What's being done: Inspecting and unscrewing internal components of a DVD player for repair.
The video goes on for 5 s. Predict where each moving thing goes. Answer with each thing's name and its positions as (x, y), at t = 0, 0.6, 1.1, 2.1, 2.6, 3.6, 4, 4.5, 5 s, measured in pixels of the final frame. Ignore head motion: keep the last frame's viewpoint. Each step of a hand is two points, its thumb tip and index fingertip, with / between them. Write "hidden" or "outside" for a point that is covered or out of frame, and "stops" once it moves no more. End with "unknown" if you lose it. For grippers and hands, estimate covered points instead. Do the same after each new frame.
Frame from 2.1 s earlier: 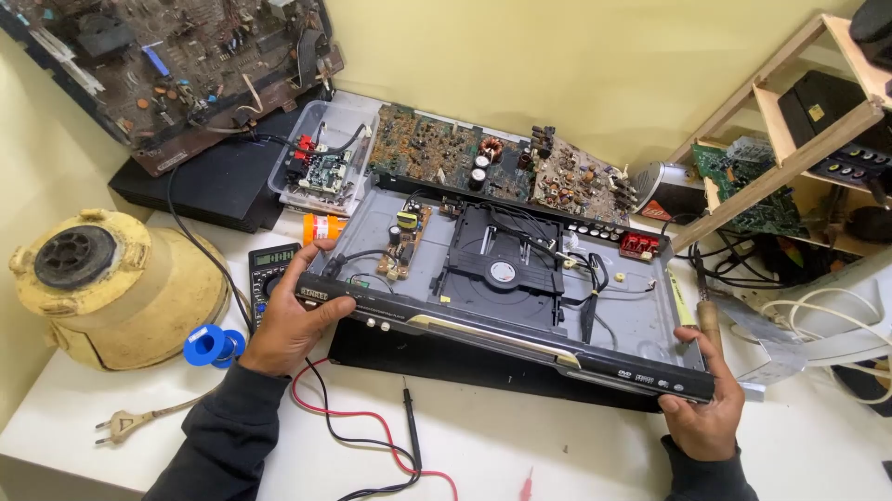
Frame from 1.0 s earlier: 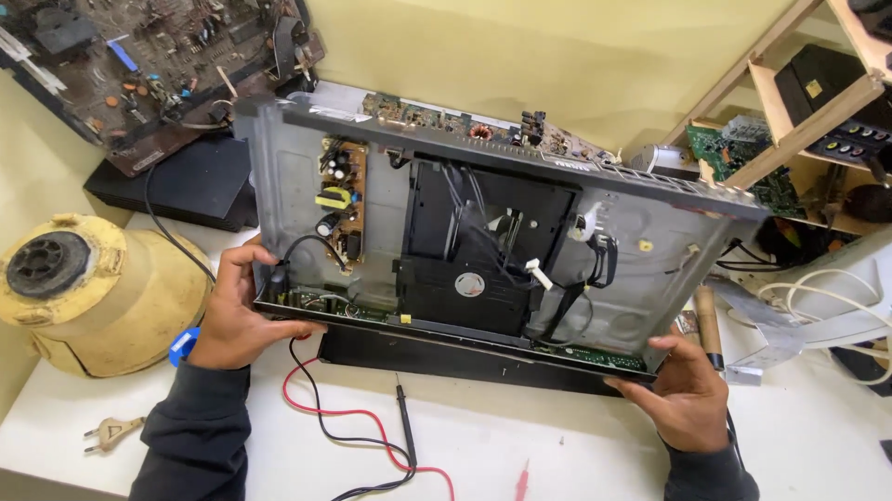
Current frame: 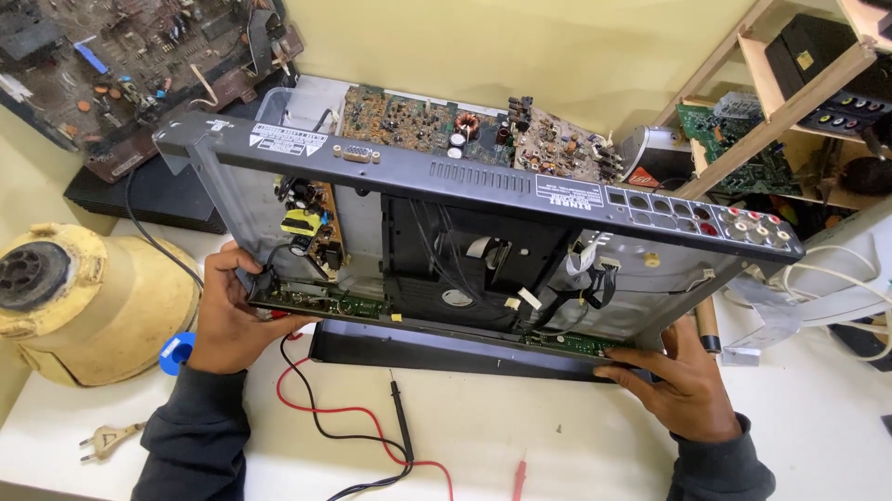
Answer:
open DVD player chassis: (467, 248) (469, 254) (478, 248) (485, 244) (484, 252) (482, 252) (481, 252) (480, 253) (478, 244)
left hand: (312, 319)/(253, 269) (311, 318)/(253, 272) (322, 323)/(268, 271) (337, 334)/(300, 267) (339, 326)/(309, 266) (425, 351)/(400, 270) (490, 353)/(495, 301) (511, 346)/(508, 292) (506, 321)/(514, 295)
right hand: (607, 376)/(609, 349) (607, 373)/(613, 345) (610, 361)/(603, 340) (648, 350)/(646, 341) (648, 343)/(649, 337) (638, 333)/(635, 336) (635, 335)/(632, 335) stops

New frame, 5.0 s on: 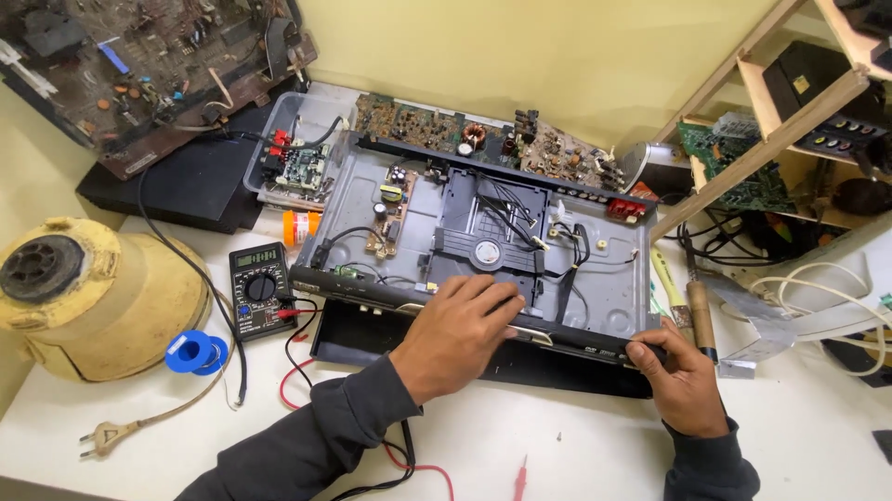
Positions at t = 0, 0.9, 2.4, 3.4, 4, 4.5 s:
left hand: (512, 329)/(521, 303) (528, 343)/(534, 300) (429, 330)/(427, 280) (436, 340)/(424, 274) (406, 324)/(416, 322) (405, 317)/(415, 308)
right hand: (631, 349)/(630, 351) (634, 350)/(627, 335) (641, 361)/(650, 333) (628, 382)/(651, 334) (629, 384)/(652, 335) (630, 390)/(651, 338)

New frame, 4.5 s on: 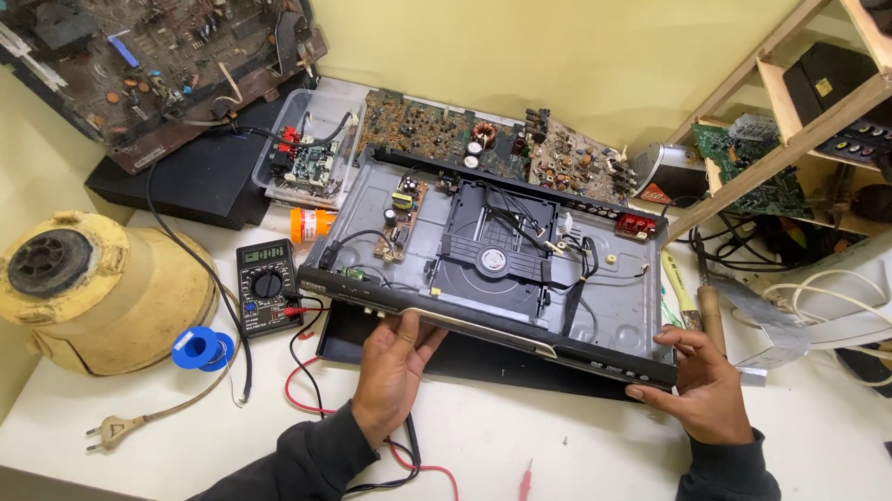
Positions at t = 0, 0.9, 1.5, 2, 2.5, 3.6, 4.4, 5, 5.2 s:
left hand: (410, 316)/(420, 307) (398, 301)/(418, 303) (396, 301)/(415, 305) (431, 326)/(430, 300) (423, 324)/(430, 303) (418, 321)/(430, 298) (395, 309)/(423, 308) stops
right hand: (637, 394)/(659, 342) (615, 390)/(635, 317) (520, 376)/(541, 314) (520, 354)/(529, 308) (519, 354)/(525, 309) (510, 364)/(522, 308) (436, 376)/(411, 280) (433, 352)/(415, 287) (444, 350)/(445, 274)

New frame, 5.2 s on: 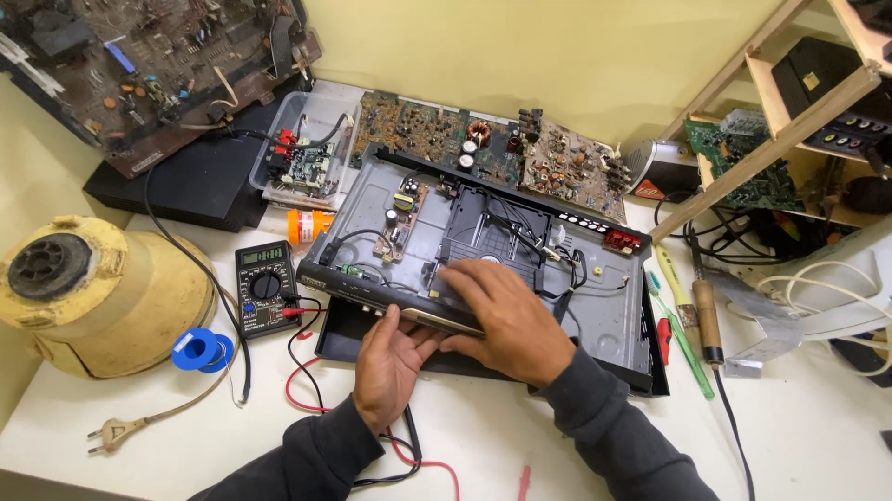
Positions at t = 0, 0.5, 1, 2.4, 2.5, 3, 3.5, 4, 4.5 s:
left hand: (392, 307)/(424, 292) (388, 304)/(420, 293) (389, 305)/(421, 297) (387, 306)/(419, 298) (387, 307)/(416, 299) (389, 307)/(416, 302) (387, 306)/(415, 299) (405, 305)/(428, 302) (404, 303)/(427, 314)
right hand: (442, 346)/(442, 271) (446, 341)/(481, 280) (447, 336)/(477, 291) (510, 372)/(512, 316) (514, 365)/(516, 320) (507, 353)/(513, 330) (511, 369)/(526, 318) (533, 391)/(538, 320) (552, 390)/(562, 334)

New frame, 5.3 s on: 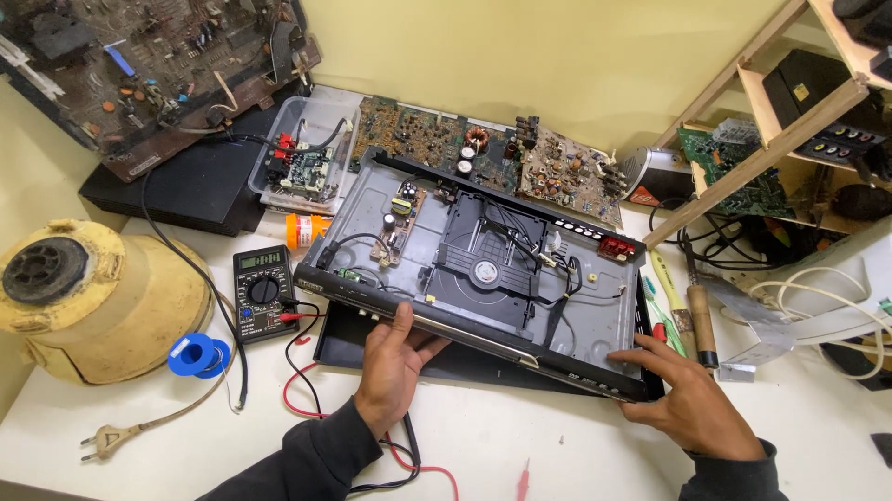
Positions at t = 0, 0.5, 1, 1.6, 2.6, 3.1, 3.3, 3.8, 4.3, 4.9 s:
open DVD player chassis: (484, 274) (486, 274) (485, 272) (493, 263) (492, 286) (487, 291) (486, 291) (485, 295) (487, 296) (493, 308)
left hand: (403, 305)/(429, 316) (406, 303)/(432, 299) (409, 303)/(423, 296) (413, 320)/(430, 310) (412, 339)/(415, 328) (409, 330)/(418, 321) (408, 331)/(413, 320) (414, 335)/(418, 321) (415, 336)/(414, 316) (415, 340)/(412, 314)
right hand: (623, 409)/(608, 360) (633, 358)/(646, 312) (620, 344)/(636, 321) (626, 351)/(664, 302) (642, 349)/(654, 329) (638, 345)/(646, 329) (637, 345)/(695, 289) (623, 332)/(650, 309) (416, 219)/(399, 189) (309, 201)/(257, 162)

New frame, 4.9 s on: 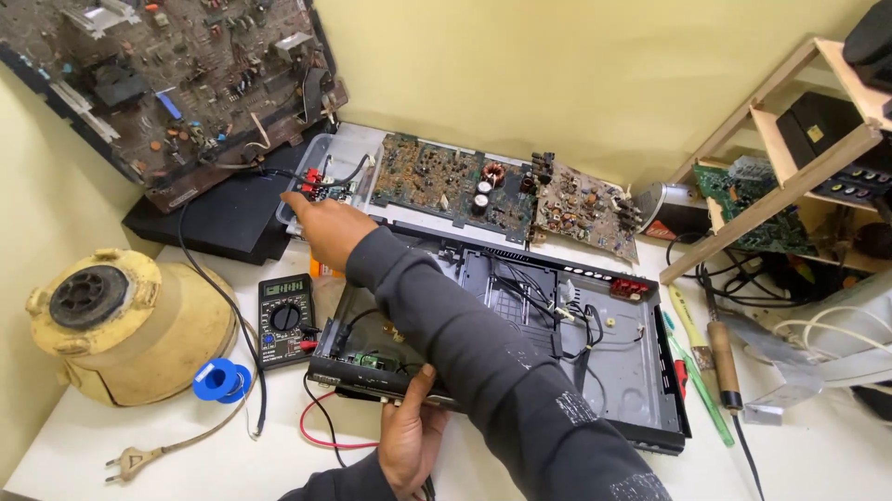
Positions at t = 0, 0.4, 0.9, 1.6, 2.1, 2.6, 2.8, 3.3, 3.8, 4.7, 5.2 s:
open DVD player chassis: (506, 338) (506, 338) (507, 337) (504, 334) (506, 337) (503, 331) (503, 329) (508, 340) (510, 321) (534, 275) (525, 270)
left hand: (428, 368)/(426, 342) (428, 365)/(431, 341) (427, 366)/(430, 346) (425, 359)/(425, 336) (428, 362)/(421, 340) (430, 364)/(431, 342) (431, 363)/(433, 342) (431, 369)/(435, 354) (398, 314)/(407, 301) (413, 177)/(426, 203) (398, 203)/(417, 216)
right hand: (331, 230)/(284, 193) (335, 225)/(292, 203) (325, 213)/(293, 208) (328, 209)/(320, 213) (324, 201)/(306, 207) (478, 308)/(472, 290) (568, 326)/(558, 314) (719, 334)/(716, 324) (721, 338)/(717, 336) (711, 360)/(700, 356) (701, 359)/(689, 354)

